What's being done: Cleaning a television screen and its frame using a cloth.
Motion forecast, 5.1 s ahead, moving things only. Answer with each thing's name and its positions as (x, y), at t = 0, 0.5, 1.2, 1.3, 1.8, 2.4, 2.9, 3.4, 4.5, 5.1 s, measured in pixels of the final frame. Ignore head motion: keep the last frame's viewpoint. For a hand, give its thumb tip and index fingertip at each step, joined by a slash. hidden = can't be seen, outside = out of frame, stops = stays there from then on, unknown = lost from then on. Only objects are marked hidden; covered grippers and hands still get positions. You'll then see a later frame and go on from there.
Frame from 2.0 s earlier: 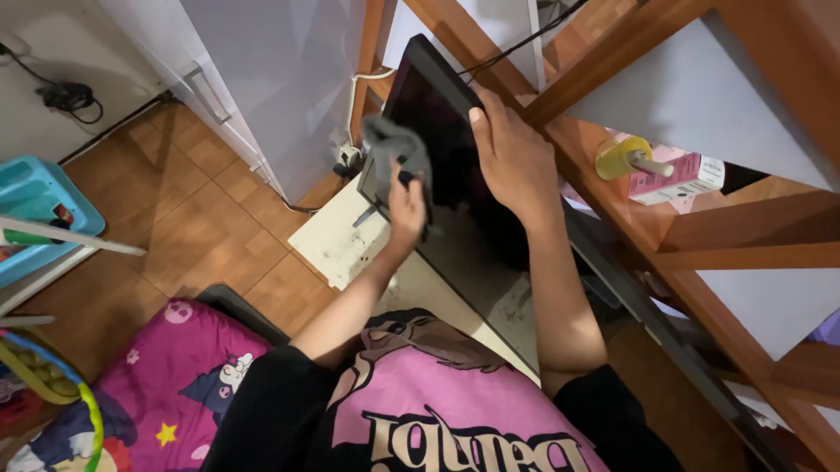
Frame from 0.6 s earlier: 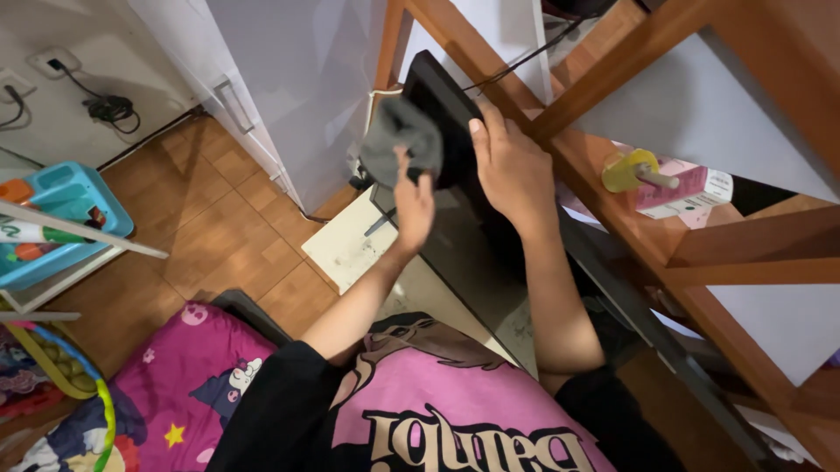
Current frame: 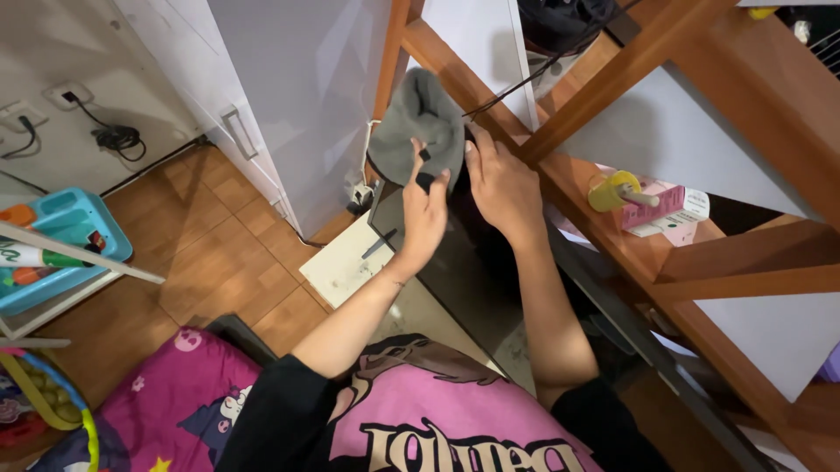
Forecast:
gray cloth: (419, 128) (393, 215) (400, 193) (398, 213) (418, 168) (424, 208) (402, 195) (430, 143) (441, 152) (395, 147)
left hand: (440, 174)/(433, 144) (407, 221)/(405, 219) (426, 214)/(426, 218) (414, 222)/(414, 213) (440, 202)/(439, 184) (431, 224)/(438, 220) (414, 199)/(420, 194) (444, 174)/(448, 164) (477, 192)/(444, 164) (419, 166)/(415, 153)
right hand: (469, 147)/(472, 127) (470, 141)/(475, 121) (474, 138)/(473, 119) (474, 137)/(474, 121) (466, 145)/(475, 126) (467, 142)/(476, 122) (469, 142)/(479, 120) (483, 135)/(489, 126) (558, 205)/(555, 219) (560, 211)/(558, 221)

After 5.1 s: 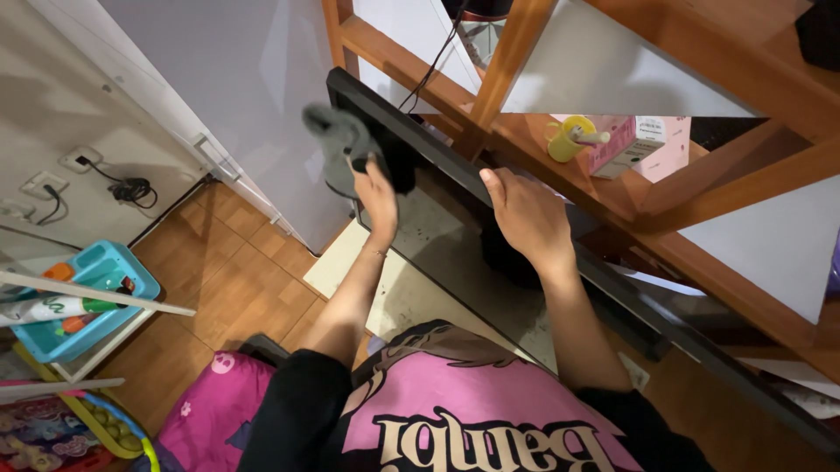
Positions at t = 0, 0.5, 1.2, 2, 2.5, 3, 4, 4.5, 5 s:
gray cloth: (344, 147) (420, 187) (428, 178) (428, 140) (347, 68) (491, 177) (469, 187) (408, 210) (425, 149)
left hand: (370, 160)/(366, 149) (455, 230)/(453, 196) (461, 218)/(438, 177) (459, 196)/(457, 127) (355, 103)/(311, 66) (514, 233)/(521, 188) (486, 235)/(480, 207) (395, 206)/(398, 202) (451, 190)/(443, 172)
right hand: (488, 175)/(497, 185) (498, 167)/(503, 184) (507, 170)/(513, 185) (534, 167)/(534, 162) (588, 201)/(587, 202) (585, 197)/(585, 203) (578, 193)/(580, 208) stops

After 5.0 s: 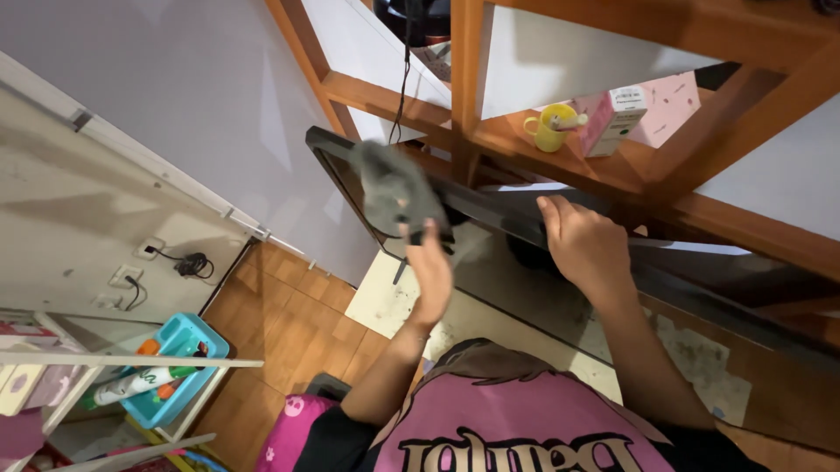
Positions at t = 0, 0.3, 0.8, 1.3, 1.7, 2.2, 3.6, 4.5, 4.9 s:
gray cloth: (398, 191) (429, 229) (458, 229) (420, 243) (428, 241) (432, 243) (506, 263) (517, 248) (515, 276)
left hand: (430, 223)/(421, 207) (469, 260)/(460, 242) (492, 274)/(463, 238) (453, 258)/(451, 247) (453, 256)/(455, 252) (453, 252)/(456, 252) (527, 261)/(520, 256) (553, 259)/(554, 267) (524, 270)/(523, 269)
right hand: (543, 203)/(550, 209) (545, 202)/(553, 209) (541, 203)/(549, 211) (539, 202)/(548, 212) (538, 202)/(547, 211) (539, 202)/(547, 206) (668, 207)/(669, 221) stops

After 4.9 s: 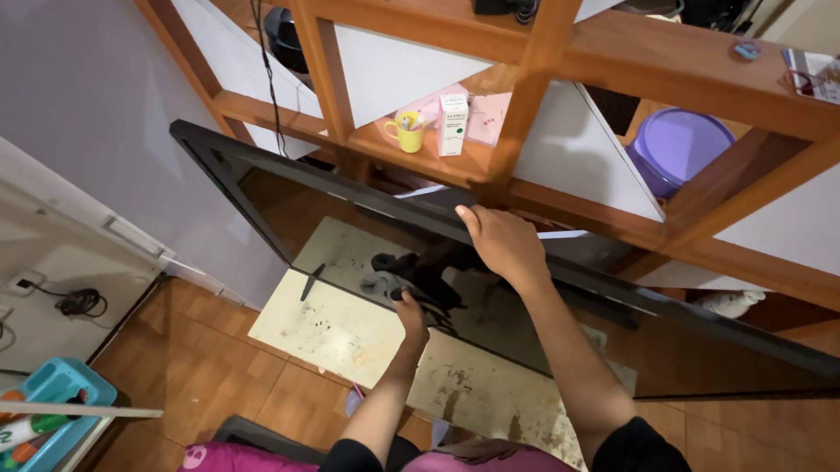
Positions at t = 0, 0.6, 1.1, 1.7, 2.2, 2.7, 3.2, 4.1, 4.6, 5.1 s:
gray cloth: (398, 291) (399, 256) (401, 273) (394, 266) (408, 275) (400, 267) (415, 288) (396, 293) (405, 232) (360, 263)
left hand: (404, 284)/(406, 284) (437, 271)/(417, 256) (422, 275)/(414, 271) (419, 272)/(402, 271) (424, 281)/(417, 272) (425, 273)/(420, 269) (426, 287)/(424, 278) (388, 275)/(394, 275) (435, 251)/(431, 246) (370, 257)/(366, 254)

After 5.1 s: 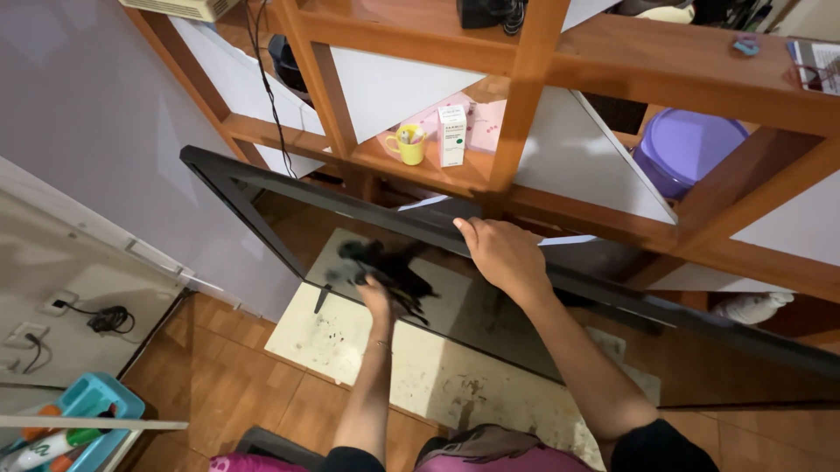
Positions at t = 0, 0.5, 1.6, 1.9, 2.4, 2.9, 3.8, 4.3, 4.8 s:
gray cloth: (360, 278) (421, 284) (298, 268) (306, 274) (257, 222) (270, 259) (290, 226) (245, 220) (252, 224)
left hand: (368, 271)/(365, 268) (430, 290)/(424, 279) (323, 269)/(308, 269) (317, 274)/(320, 269) (296, 246)/(280, 228) (301, 263)/(277, 257) (326, 279)/(308, 236) (292, 246)/(255, 231) (297, 261)/(286, 245)
right hand: (461, 225)/(475, 234) (464, 222)/(479, 232) (294, 188)/(301, 178) (274, 188)/(290, 179) (278, 188)/(299, 177) (281, 186)/(301, 183) stops

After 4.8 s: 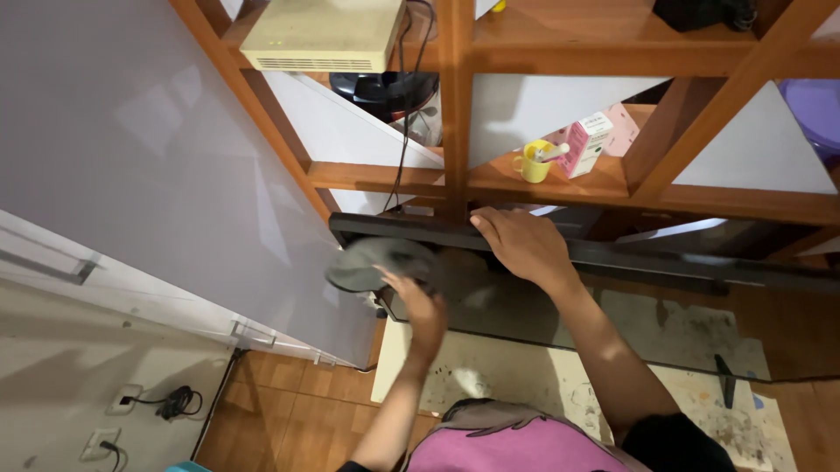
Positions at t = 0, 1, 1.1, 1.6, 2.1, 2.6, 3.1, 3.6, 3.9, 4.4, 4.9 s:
gray cloth: (382, 265) (407, 263) (418, 254) (401, 289) (421, 292) (417, 272) (424, 298) (480, 248) (479, 267) (537, 313) (509, 264)
left hand: (434, 296)/(421, 282) (449, 280)/(418, 270) (469, 283)/(433, 263) (430, 284)/(410, 284) (435, 289)/(427, 282) (451, 277)/(437, 271) (444, 290)/(434, 297) (519, 264)/(510, 252) (507, 269)/(497, 260) (532, 304)/(532, 301) (547, 267)/(536, 257)
right hand: (476, 220)/(479, 214) (475, 218)/(479, 216) (474, 217)/(478, 214) (475, 212)/(480, 211) (477, 212)/(481, 212) (499, 212)/(490, 197) (537, 218)/(538, 214) (551, 211)/(548, 191) (554, 210)/(543, 184) (551, 208)/(537, 189) (566, 188)/(549, 168)

